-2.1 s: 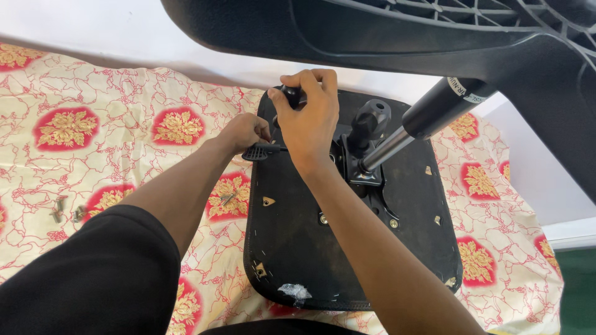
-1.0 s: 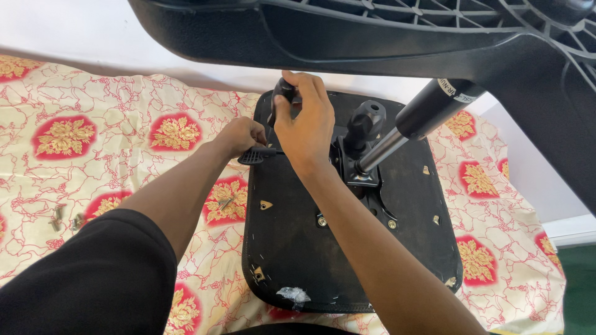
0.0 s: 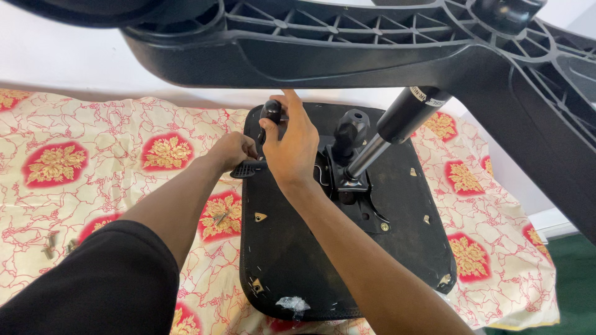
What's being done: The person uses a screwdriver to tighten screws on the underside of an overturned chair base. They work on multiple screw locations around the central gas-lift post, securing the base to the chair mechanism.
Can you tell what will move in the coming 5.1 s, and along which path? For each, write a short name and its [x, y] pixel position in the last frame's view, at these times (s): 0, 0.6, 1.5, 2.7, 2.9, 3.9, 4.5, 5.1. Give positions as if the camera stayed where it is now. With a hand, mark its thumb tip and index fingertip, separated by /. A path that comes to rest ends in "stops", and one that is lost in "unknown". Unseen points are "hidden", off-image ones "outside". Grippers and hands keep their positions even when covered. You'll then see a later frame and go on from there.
black-handled screwdriver: [268, 119] [267, 127] [259, 124] [256, 126] [266, 114] stops
right hand: [261, 119]/[278, 88] [270, 123]/[269, 100] [251, 121]/[260, 105] [242, 124]/[255, 104] [263, 120]/[275, 98] [251, 119]/[272, 101] [259, 121]/[272, 102] [268, 121]/[272, 97]

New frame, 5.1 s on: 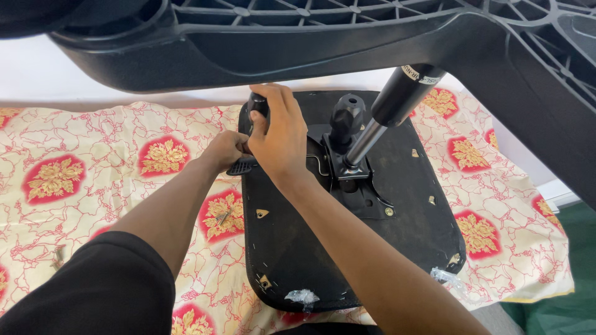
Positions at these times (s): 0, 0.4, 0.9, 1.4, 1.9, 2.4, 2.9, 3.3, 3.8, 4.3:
black-handled screwdriver: [256, 108] [254, 109] [250, 118] [255, 109] [260, 106] [259, 109] [260, 107] [263, 107] [264, 106] [256, 103]
left hand: [252, 159]/[252, 153] [251, 160]/[251, 155] [254, 161]/[250, 156] [255, 160]/[253, 154] [251, 161]/[257, 151] [251, 159]/[254, 155] [253, 159]/[256, 149] [250, 158]/[257, 151] [250, 158]/[256, 152] [263, 155]/[263, 148]
right hand: [255, 113]/[255, 89] [244, 112]/[252, 94] [230, 117]/[245, 99] [248, 110]/[251, 92] [247, 108]/[264, 91] [242, 108]/[255, 92] [245, 107]/[260, 92] [257, 102]/[263, 85] [260, 106]/[264, 86] [256, 103]/[259, 79]

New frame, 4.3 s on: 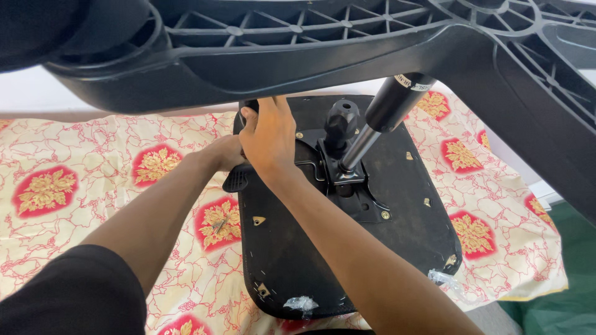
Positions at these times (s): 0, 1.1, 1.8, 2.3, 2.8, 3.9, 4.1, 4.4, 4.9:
black-handled screwdriver: [249, 110] [247, 107] [249, 113] [257, 122] [255, 120] [255, 125] [251, 120] [246, 119] [246, 117]
left hand: [257, 160]/[257, 154] [255, 162]/[245, 155] [254, 148]/[243, 148] [259, 149]/[246, 126] [259, 138]/[253, 130] [258, 137]/[246, 129] [261, 135]/[251, 131] [253, 128]/[245, 129] [256, 129]/[245, 122]
right hand: [248, 110]/[250, 87] [227, 111]/[246, 88] [237, 120]/[241, 96] [255, 114]/[253, 95] [241, 119]/[246, 99] [246, 122]/[246, 97] [246, 118]/[244, 83] [236, 121]/[237, 88] [235, 119]/[238, 89]

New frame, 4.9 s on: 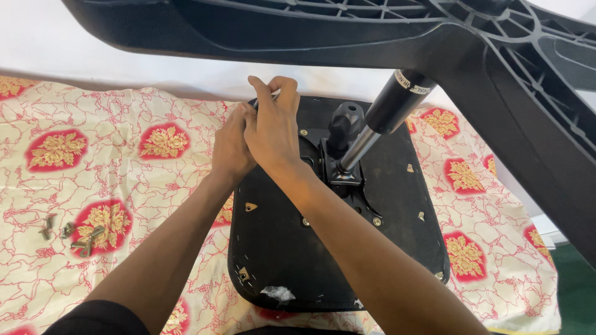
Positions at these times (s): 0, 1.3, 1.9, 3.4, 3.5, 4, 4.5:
left hand: [264, 121]/[254, 113] [268, 136]/[257, 129] [260, 122]/[252, 120] [253, 127]/[251, 113] [255, 127]/[251, 118] [259, 136]/[255, 119] [246, 141]/[248, 103]
right hand: [244, 108]/[251, 79] [252, 120]/[264, 101] [246, 117]/[268, 82] [253, 106]/[258, 71] [258, 105]/[258, 76] [262, 110]/[268, 83] [252, 113]/[247, 85]

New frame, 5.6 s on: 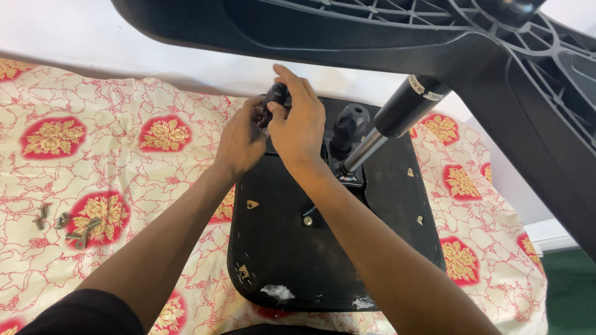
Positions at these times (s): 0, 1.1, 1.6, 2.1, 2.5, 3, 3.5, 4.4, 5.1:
left hand: [268, 131]/[262, 105] [269, 129]/[261, 115] [270, 123]/[257, 116] [273, 126]/[261, 126] [268, 132]/[266, 117] [266, 139]/[261, 121] [258, 134]/[260, 110] [269, 132]/[260, 119] [271, 132]/[253, 120]
right hand: [271, 106]/[274, 69] [257, 109]/[269, 81] [247, 110]/[265, 84] [262, 111]/[259, 85] [270, 110]/[273, 87] [270, 109]/[272, 80] [276, 105]/[264, 60] [269, 105]/[268, 87] [256, 108]/[257, 81]

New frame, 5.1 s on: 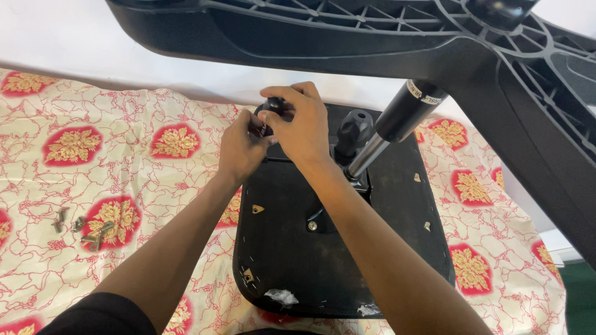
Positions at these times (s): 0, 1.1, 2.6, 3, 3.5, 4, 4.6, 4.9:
right hand: [261, 115]/[262, 90] [260, 116]/[266, 91] [272, 110]/[276, 81] [259, 108]/[267, 93] [259, 111]/[263, 95] [256, 112]/[269, 95] [261, 116]/[262, 93] [260, 114]/[266, 95]

